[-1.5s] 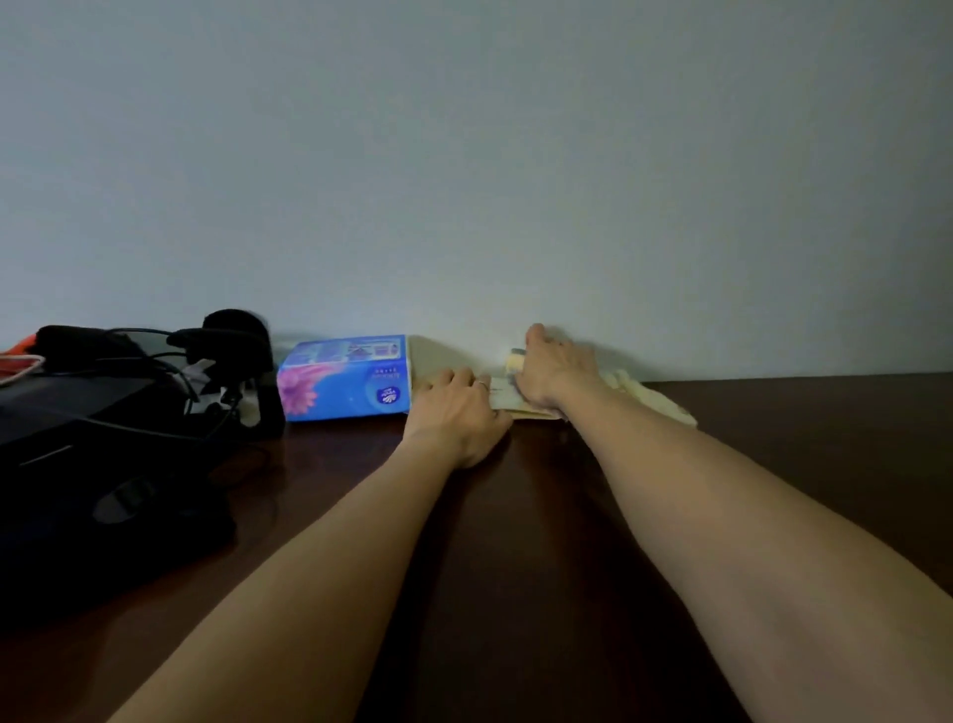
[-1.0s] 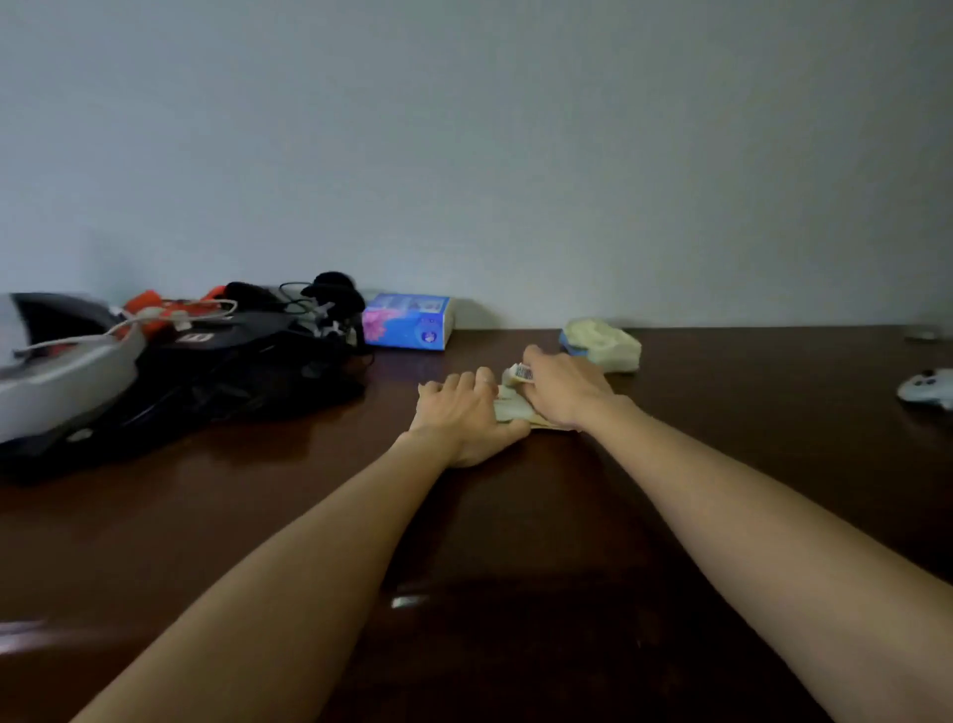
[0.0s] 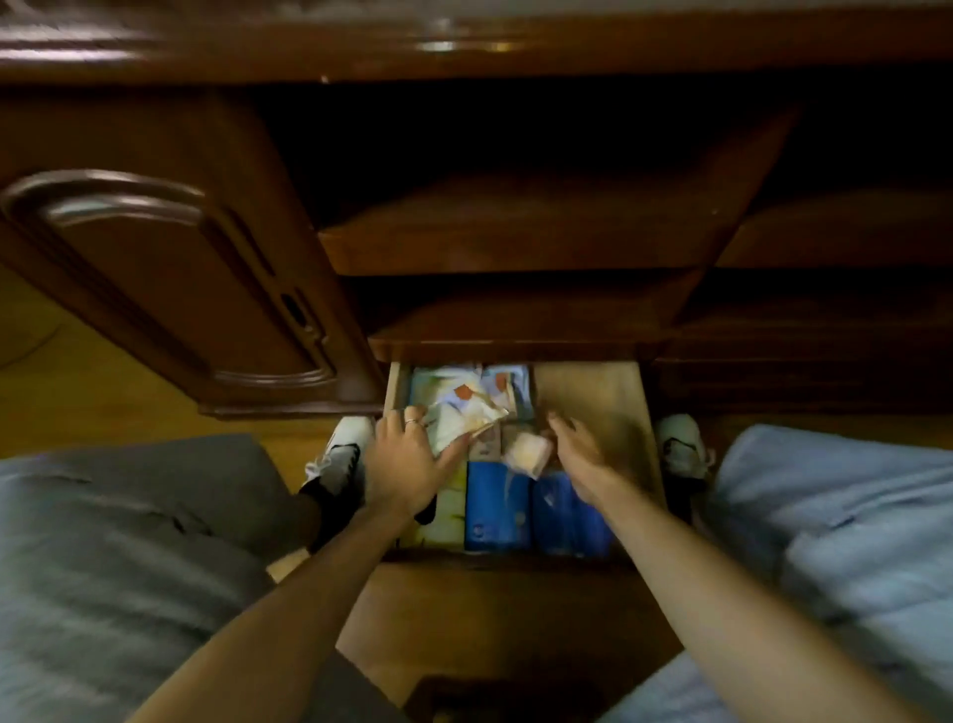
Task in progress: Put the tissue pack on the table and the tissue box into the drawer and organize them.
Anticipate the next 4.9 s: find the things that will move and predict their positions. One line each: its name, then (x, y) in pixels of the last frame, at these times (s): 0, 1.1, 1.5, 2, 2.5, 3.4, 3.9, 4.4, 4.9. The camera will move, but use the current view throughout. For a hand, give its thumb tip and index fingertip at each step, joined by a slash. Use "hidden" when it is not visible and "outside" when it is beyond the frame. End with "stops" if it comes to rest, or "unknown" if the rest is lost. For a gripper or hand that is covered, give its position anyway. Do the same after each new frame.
cream wet wipes pack with orange print: (454, 413) (447, 443) (443, 438) (446, 445) (443, 448) (439, 436) (473, 393) (464, 393) (444, 397)
small pale pocket tissue pack: (527, 453) (527, 415) (526, 401) (516, 438) stops
white and teal wipes pack: (451, 373) (451, 373) (451, 373) (451, 373) (451, 373) (474, 382) (552, 381) (562, 400) (564, 417)
left hand: (467, 432)/(420, 416) (456, 462)/(413, 437) (453, 455)/(407, 434) (454, 464)/(412, 437) (451, 467)/(408, 436) (451, 456)/(404, 425) (491, 406)/(459, 369) (503, 400)/(473, 374) (513, 403)/(494, 368)
right hand: (550, 419)/(542, 423) (582, 535)/(579, 513) (526, 399)/(538, 385) (526, 447)/(521, 431) (480, 394)/(475, 364) (495, 396)/(500, 376) (567, 398)/(574, 390) (579, 415)/(591, 404) (588, 425)/(595, 409)

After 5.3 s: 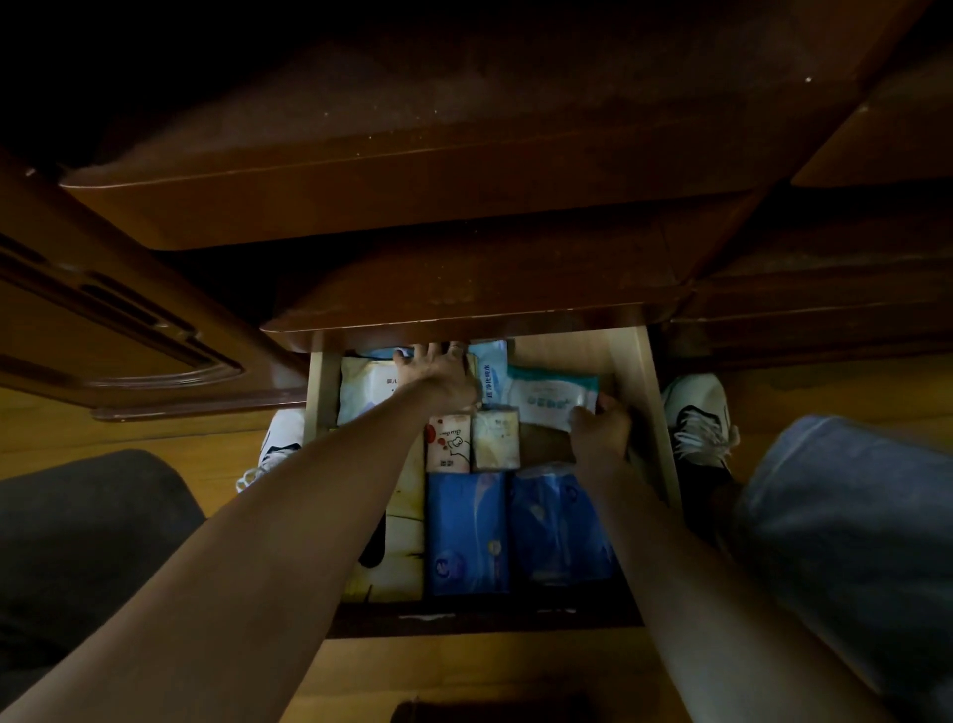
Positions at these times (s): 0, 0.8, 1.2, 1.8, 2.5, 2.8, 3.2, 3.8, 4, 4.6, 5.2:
cream wet wipes pack with orange print: (387, 385) (427, 380) stops
white and teal wipes pack: (551, 400) (397, 389) (386, 394) (367, 404) stops
left hand: (482, 388)/(460, 342) (344, 400)/(339, 372) (357, 402)/(358, 420) (250, 341)/(262, 324) unknown
right hand: (576, 410)/(587, 395) (430, 389)/(447, 354) (409, 405)/(433, 374) (443, 346)/(436, 329) unknown

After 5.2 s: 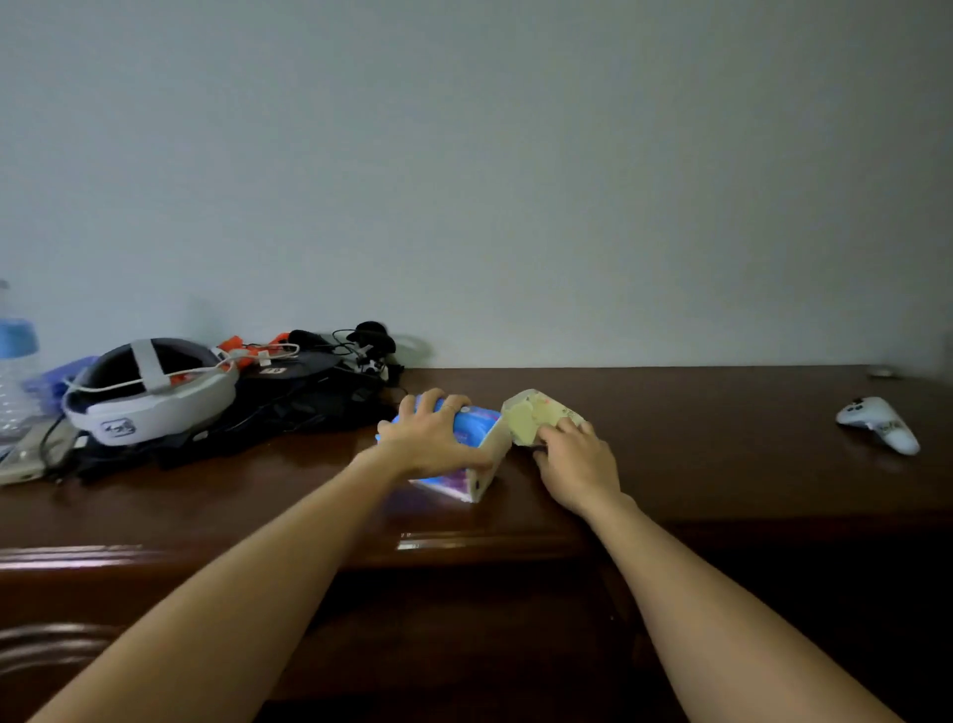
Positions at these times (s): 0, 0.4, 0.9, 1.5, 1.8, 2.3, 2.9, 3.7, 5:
blue tissue pack with pink flower: (454, 450) (479, 595) outside outside outside outside outside outside outside
pale yellow soft tissue pack: (542, 419) (562, 547) outside outside outside outside stops
left hand: (495, 450)/(467, 405) (532, 682)/(488, 558) outside outside outside outside outside outside outside
right hand: (535, 445)/(538, 439) (566, 624)/(567, 612) outside outside outside outside outside outside outside

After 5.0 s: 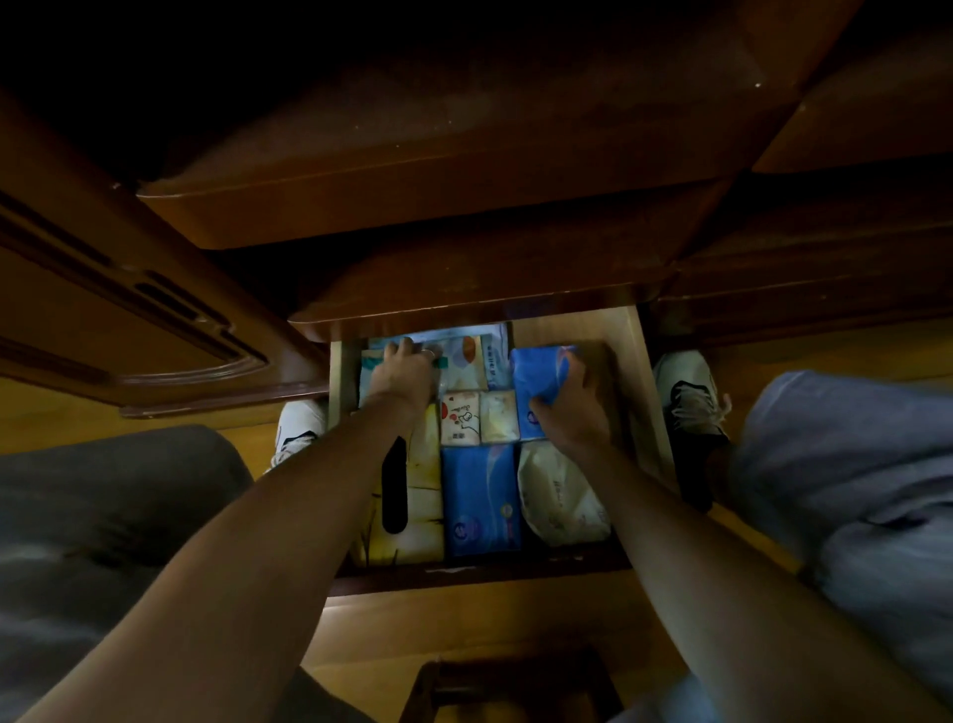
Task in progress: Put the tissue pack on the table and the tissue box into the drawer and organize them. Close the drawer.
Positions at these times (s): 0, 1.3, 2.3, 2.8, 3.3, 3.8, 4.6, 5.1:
blue tissue pack with pink flower: (543, 389) (533, 426) (513, 450) stops
wooden drawer: (496, 450) (496, 450) (493, 440) (495, 437) (499, 434) (499, 435) (496, 418) (491, 382)
left hand: (435, 389)/(437, 353) (426, 415)/(413, 384) (396, 571)/(412, 539) (398, 563)/(412, 535) (398, 566)/(409, 546) (400, 566)/(412, 540) (405, 526)/(408, 494) (395, 454)/(408, 427)
right hand: (530, 397)/(565, 353) (533, 410)/(546, 358) (557, 561)/(550, 541) (461, 456)/(457, 426) (457, 406)/(442, 383) (477, 404)/(460, 372) (577, 510)/(554, 479) (564, 439)/(553, 417)

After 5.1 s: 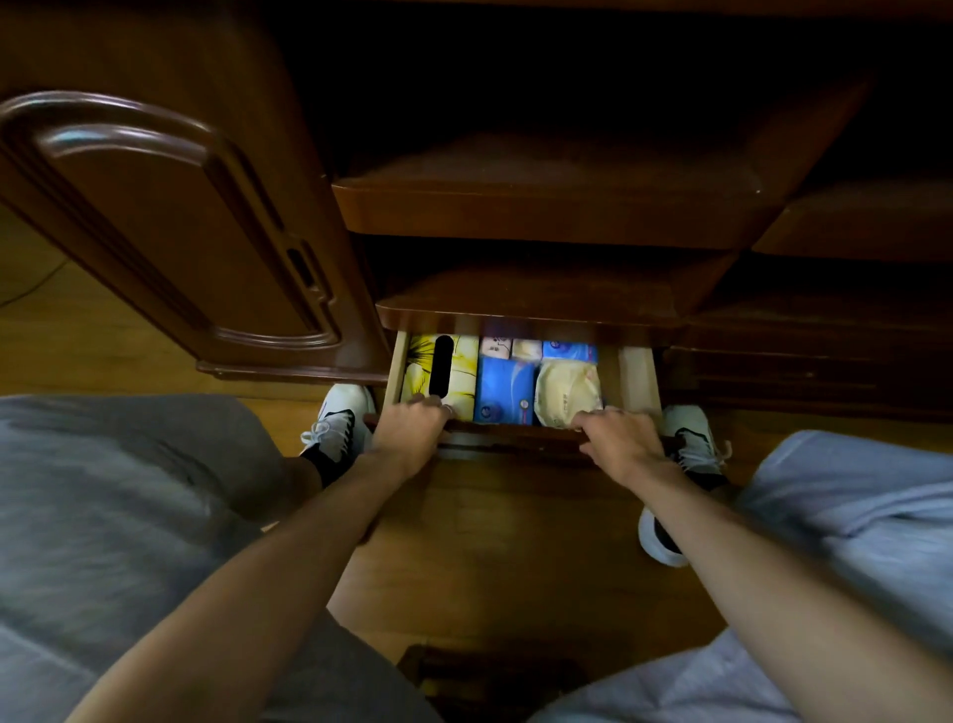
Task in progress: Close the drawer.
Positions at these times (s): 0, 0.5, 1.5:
wooden drawer: (524, 391) (523, 392) (519, 349)
left hand: (439, 428)/(453, 409) (457, 445)/(379, 417) (437, 355)/(428, 338)
right hand: (581, 443)/(573, 425) (579, 450)/(649, 448) (587, 383)/(636, 347)

